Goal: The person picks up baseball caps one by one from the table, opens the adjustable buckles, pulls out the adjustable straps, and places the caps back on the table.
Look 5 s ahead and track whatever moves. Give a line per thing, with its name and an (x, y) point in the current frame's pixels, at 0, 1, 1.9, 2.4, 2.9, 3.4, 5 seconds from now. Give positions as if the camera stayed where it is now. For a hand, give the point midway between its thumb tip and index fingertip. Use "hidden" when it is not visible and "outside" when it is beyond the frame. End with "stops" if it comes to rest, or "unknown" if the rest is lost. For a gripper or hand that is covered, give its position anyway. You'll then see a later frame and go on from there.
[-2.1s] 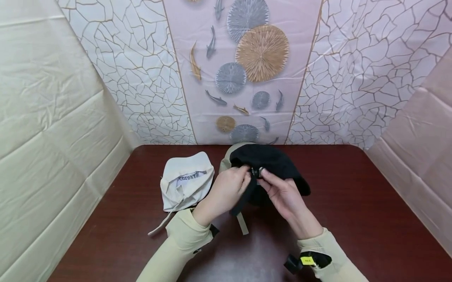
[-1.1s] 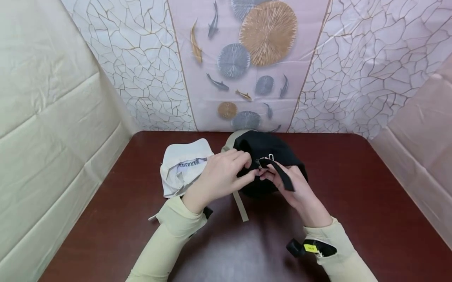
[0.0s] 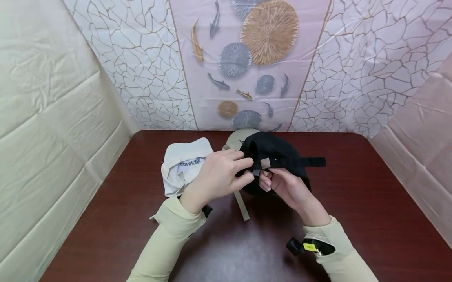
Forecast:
black baseball cap: (274, 157) (275, 157) (280, 162) (277, 161) (277, 161) (290, 172) (310, 228)
left hand: (250, 169) (258, 168) (247, 179) (265, 180) (259, 182) (215, 171) (239, 231)
right hand: (272, 172) (269, 175) (285, 180) (276, 183) (274, 186) (319, 190) unknown

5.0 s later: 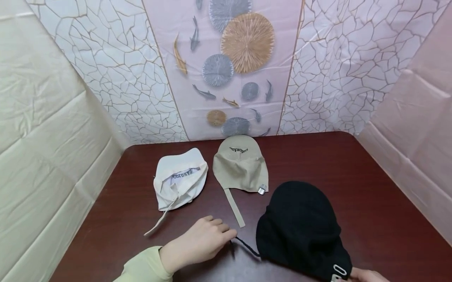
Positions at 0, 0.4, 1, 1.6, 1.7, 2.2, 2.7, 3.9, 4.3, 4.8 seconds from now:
black baseball cap: (302, 229) (302, 228) (299, 220) (305, 192) (303, 186) (294, 164) (292, 161) (290, 164) stops
left hand: (231, 237) (255, 244) (277, 243) (290, 208) (288, 202) (285, 184) (286, 178) (195, 147) (178, 162) (202, 178)

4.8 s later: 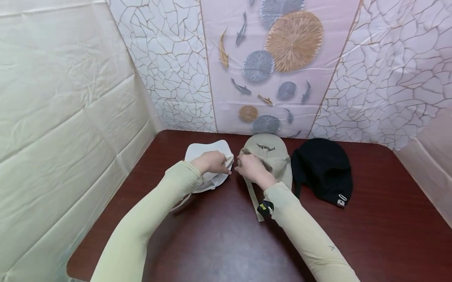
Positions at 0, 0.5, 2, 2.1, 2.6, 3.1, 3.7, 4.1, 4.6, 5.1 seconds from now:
white baseball cap: (208, 166) (208, 166) (214, 167) (219, 168) (239, 187) (250, 197) (250, 202) stops
left hand: (229, 170) (217, 172) (204, 154) (205, 153) (231, 163) (244, 170) (250, 176) (248, 177) (244, 175) (242, 178)
right hand: (240, 163) (235, 161) (235, 151) (238, 150) (249, 169) (260, 168) (261, 179) (264, 178) (261, 171) (258, 178)

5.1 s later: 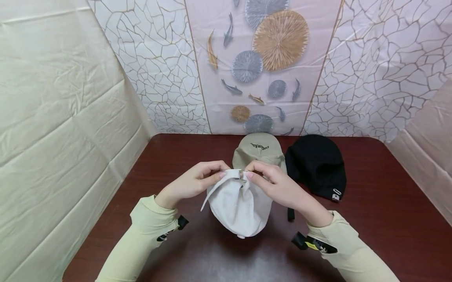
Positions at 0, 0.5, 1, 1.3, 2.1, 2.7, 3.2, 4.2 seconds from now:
white baseball cap: (240, 203) (242, 210) (245, 214) (244, 213) (243, 214) (248, 218) (243, 219) (243, 217)
left hand: (234, 178) (235, 187) (238, 189) (236, 189) (237, 187) (236, 196) (240, 193) (234, 191)
right hand: (250, 177) (256, 185) (253, 187) (257, 186) (254, 190) (255, 190) (252, 192) (250, 192)

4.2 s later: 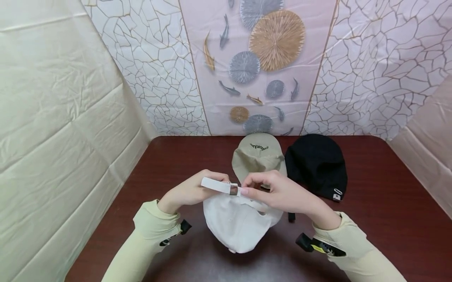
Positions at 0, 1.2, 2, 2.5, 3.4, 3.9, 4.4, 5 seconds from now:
white baseball cap: (240, 219) (239, 223) (229, 219) (234, 212) (226, 198) (222, 194) (210, 177) (212, 176)
left hand: (232, 193) (216, 206) (207, 196) (220, 185) (227, 177) (220, 171) (200, 145) (207, 153)
right hand: (247, 193) (268, 208) (263, 207) (248, 195) (236, 183) (235, 186) (246, 195) (264, 154)

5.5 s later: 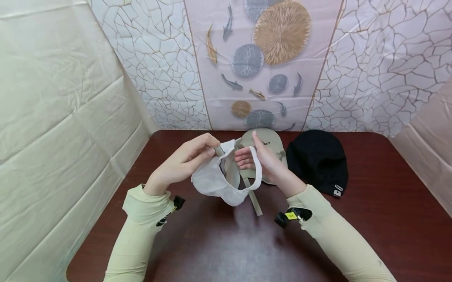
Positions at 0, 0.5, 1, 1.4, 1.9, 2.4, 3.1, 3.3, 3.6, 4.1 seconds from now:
white baseball cap: (220, 175) (230, 188) (223, 185) (223, 171) (229, 171) (217, 161) (209, 193) (211, 195) (210, 188) hidden
left hand: (221, 153) (230, 167) (229, 173) (203, 162) (211, 171) (199, 153) (200, 196) (204, 205) (207, 198) unknown
right hand: (246, 143) (233, 149) (233, 151) (246, 143) (253, 140) (240, 138) (232, 191) (235, 193) (237, 187) unknown

